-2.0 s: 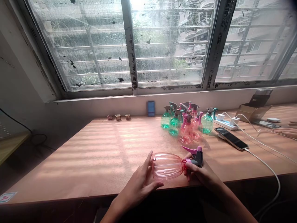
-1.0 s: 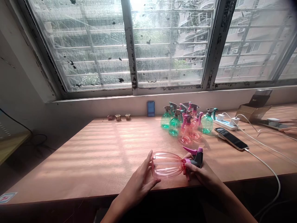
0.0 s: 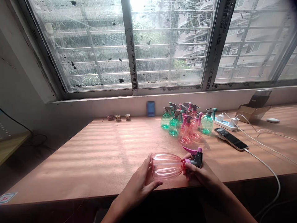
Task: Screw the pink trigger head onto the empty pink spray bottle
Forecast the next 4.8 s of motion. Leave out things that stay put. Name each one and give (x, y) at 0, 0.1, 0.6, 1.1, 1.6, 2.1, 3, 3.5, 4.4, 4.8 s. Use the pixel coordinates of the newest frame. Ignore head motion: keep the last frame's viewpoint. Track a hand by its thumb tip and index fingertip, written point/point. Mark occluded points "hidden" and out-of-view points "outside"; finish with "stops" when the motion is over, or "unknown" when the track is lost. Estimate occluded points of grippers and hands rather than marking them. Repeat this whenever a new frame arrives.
left hand: (159, 183)/(153, 153) (159, 182)/(152, 152) (159, 182)/(153, 152) (159, 182)/(153, 152) (160, 182)/(153, 152) (160, 185)/(151, 152) (159, 182)/(151, 151) (157, 176)/(151, 152) (160, 182)/(154, 154) (158, 182)/(151, 152)
right hand: (185, 162)/(186, 164) (185, 162)/(185, 163) (185, 161)/(186, 164) (185, 162)/(186, 164) (185, 161)/(185, 163) (185, 161)/(186, 163) (185, 162)/(186, 165) (185, 161)/(187, 165) (184, 166)/(183, 165) (184, 166)/(179, 163)

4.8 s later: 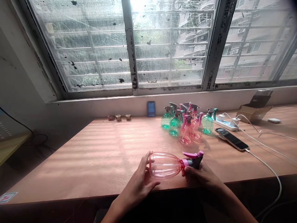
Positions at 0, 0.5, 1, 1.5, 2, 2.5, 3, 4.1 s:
pink and black trigger head: (194, 160) (194, 165) (194, 162) (193, 161) (193, 166) (194, 167) (192, 165) (179, 143)
left hand: (158, 182)/(151, 151) (160, 184)/(148, 151) (161, 189)/(153, 154) (162, 190)/(155, 156) (156, 173)/(152, 154) (161, 186)/(153, 154) (162, 186)/(154, 156) (161, 181)/(152, 153)
right hand: (185, 166)/(180, 163) (183, 171)/(178, 166) (183, 168)/(181, 169) (183, 168)/(176, 161) (181, 173)/(177, 165) (181, 173)/(178, 165) (180, 172)/(175, 155) (166, 181)/(172, 153)

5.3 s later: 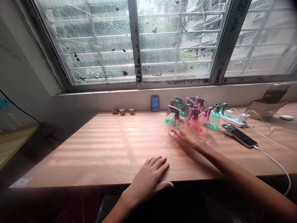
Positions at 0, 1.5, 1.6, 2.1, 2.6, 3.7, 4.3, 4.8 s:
left hand: (175, 188)/(172, 166) (149, 161)/(150, 151) stops
right hand: (171, 128)/(175, 115) (180, 156)/(178, 146) (180, 156)/(179, 146) unknown

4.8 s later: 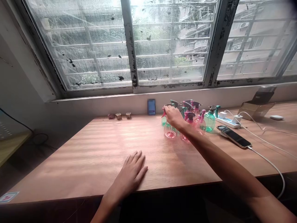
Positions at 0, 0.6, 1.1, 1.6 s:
clear pink spray bottle body: (170, 129) (164, 170) (143, 155) (130, 145)
pink and black trigger head: (169, 112) (173, 140) (211, 127) (202, 146)
left hand: (146, 168)/(147, 157) (168, 181)/(161, 145) unknown
right hand: (164, 114)/(162, 110) (170, 141)/(167, 140) (215, 134)/(218, 136) (198, 136)/(195, 137)

